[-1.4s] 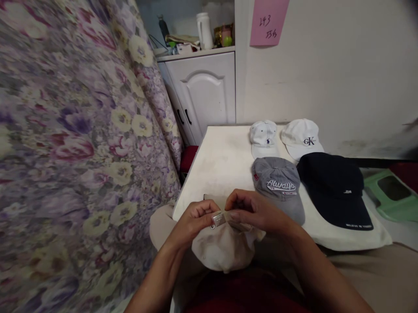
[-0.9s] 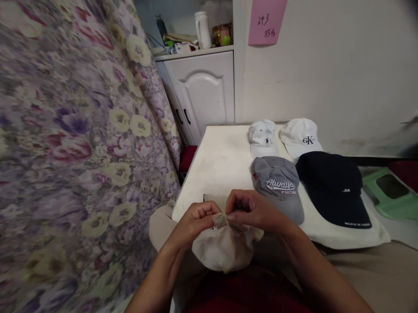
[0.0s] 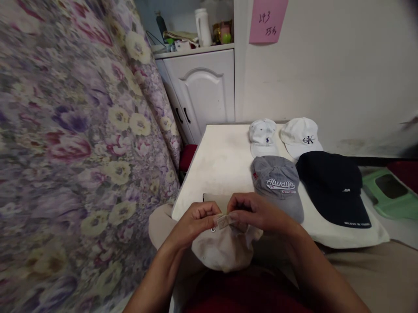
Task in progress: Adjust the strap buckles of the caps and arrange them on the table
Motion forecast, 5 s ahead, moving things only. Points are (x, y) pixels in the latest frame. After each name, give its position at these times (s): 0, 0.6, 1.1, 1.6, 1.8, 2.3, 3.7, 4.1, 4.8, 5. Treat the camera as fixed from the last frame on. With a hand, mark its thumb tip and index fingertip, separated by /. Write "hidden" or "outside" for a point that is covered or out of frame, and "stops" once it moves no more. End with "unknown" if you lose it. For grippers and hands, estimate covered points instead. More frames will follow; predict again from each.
left hand: (224, 218)/(218, 225) (226, 221)/(217, 228) (220, 221)/(220, 237) (224, 227)/(217, 237) (226, 225)/(217, 237) (228, 228)/(216, 239) (229, 227)/(220, 238) stops
right hand: (229, 220)/(232, 219) (231, 222)/(235, 224) (232, 225)/(236, 228) (233, 228)/(236, 230) (231, 229)/(235, 231) (234, 229)/(237, 232) (234, 226)/(238, 229) (230, 228)/(234, 229) (232, 229)/(234, 222) (229, 230)/(233, 222)

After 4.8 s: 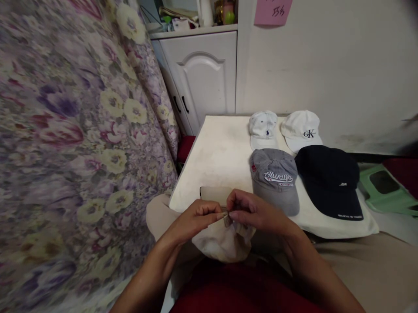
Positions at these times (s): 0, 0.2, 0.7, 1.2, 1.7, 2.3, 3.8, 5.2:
beige baseball cap: (222, 236) (222, 235) (222, 235) (223, 234) (223, 234) (223, 234) (226, 244) (229, 243)
left hand: (226, 215)/(215, 225) (226, 214)/(216, 225) (225, 212)/(214, 223) (221, 207)/(207, 220) (225, 218)/(220, 223) (226, 215)/(219, 222) (222, 225)/(219, 226) (231, 218)/(225, 221)
right hand: (228, 218)/(231, 212) (226, 219)/(229, 212) (224, 221)/(228, 211) (225, 223)/(228, 211) (234, 212)/(231, 208) (233, 214)/(230, 206) (233, 221)/(231, 214) (237, 219)/(239, 219)

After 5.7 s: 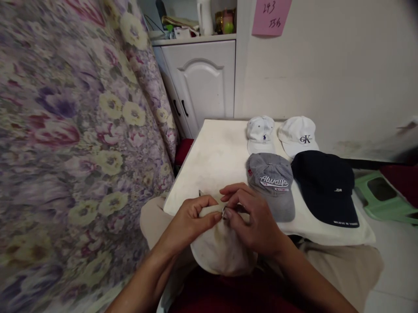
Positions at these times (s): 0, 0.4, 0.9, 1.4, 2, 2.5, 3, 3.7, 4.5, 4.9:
left hand: (225, 213)/(217, 218) (226, 212)/(219, 219) (226, 213)/(221, 219) (221, 208)/(222, 213) (220, 208)/(216, 213) (219, 205)/(214, 210) (221, 205)/(214, 210) (223, 205)/(218, 211) (222, 204)/(218, 210) (220, 200)/(217, 207)
right hand: (229, 213)/(230, 215) (234, 215)/(235, 216) (231, 213)/(234, 216) (225, 210)/(228, 212) (221, 208)/(224, 206) (222, 204)/(223, 208) (224, 204)/(225, 204) (225, 208)/(228, 204) (229, 211)/(228, 205) (228, 210)/(228, 203)

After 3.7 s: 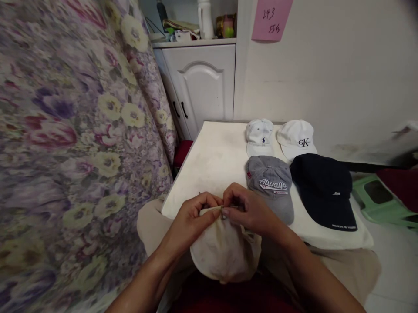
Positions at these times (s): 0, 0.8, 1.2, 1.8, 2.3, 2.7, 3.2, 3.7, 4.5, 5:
beige baseball cap: (225, 245) (225, 245) (225, 243) (227, 243) (226, 245) (225, 243) (225, 242) (226, 243) (226, 242) (223, 236)
left hand: (223, 210)/(218, 215) (222, 208)/(218, 215) (220, 204)/(217, 211) (221, 205)/(216, 212) (222, 208)/(219, 215) (222, 205)/(217, 212) (220, 206)/(215, 212) (221, 208)/(217, 214) (221, 205)/(216, 213) (217, 199)/(213, 207)
right hand: (224, 212)/(228, 208) (228, 215)/(227, 209) (227, 214)/(228, 207) (228, 215)/(228, 208) (228, 216)/(228, 208) (228, 216)/(228, 207) (227, 215)/(227, 207) (225, 218)/(227, 209) (227, 213)/(227, 206) (222, 210)/(223, 201)

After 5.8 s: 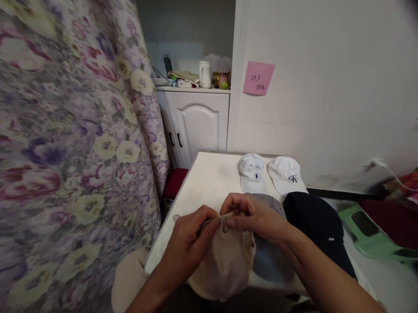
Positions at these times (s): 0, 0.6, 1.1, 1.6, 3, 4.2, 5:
left hand: (220, 221)/(218, 232) (217, 219)/(215, 230) (215, 220)/(213, 231) (218, 221)/(216, 231) (218, 227)/(213, 234) (212, 217)/(207, 233) (212, 217)/(200, 234)
right hand: (224, 227)/(224, 219) (224, 229)/(222, 220) (220, 230)/(220, 221) (222, 229)/(223, 222) (222, 222)/(219, 216) (214, 228)/(212, 216) (216, 232)/(213, 222)

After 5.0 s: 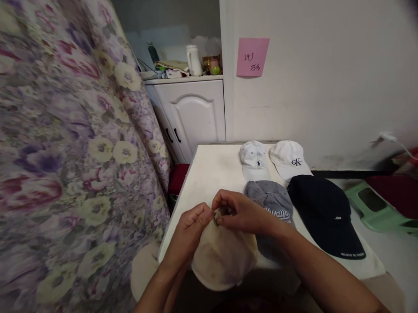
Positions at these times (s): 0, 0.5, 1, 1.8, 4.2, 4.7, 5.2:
beige baseball cap: (224, 250) (225, 250) (223, 251) (225, 260) (212, 229) (212, 233) (210, 233)
left hand: (214, 209)/(203, 226) (216, 208)/(206, 226) (212, 208)/(202, 226) (211, 227)/(216, 232) (191, 206)/(199, 203) (194, 219)/(196, 213) (190, 231)/(191, 225)
right hand: (219, 222)/(215, 214) (221, 223)/(217, 214) (216, 218)/(216, 210) (227, 210)/(221, 202) unknown

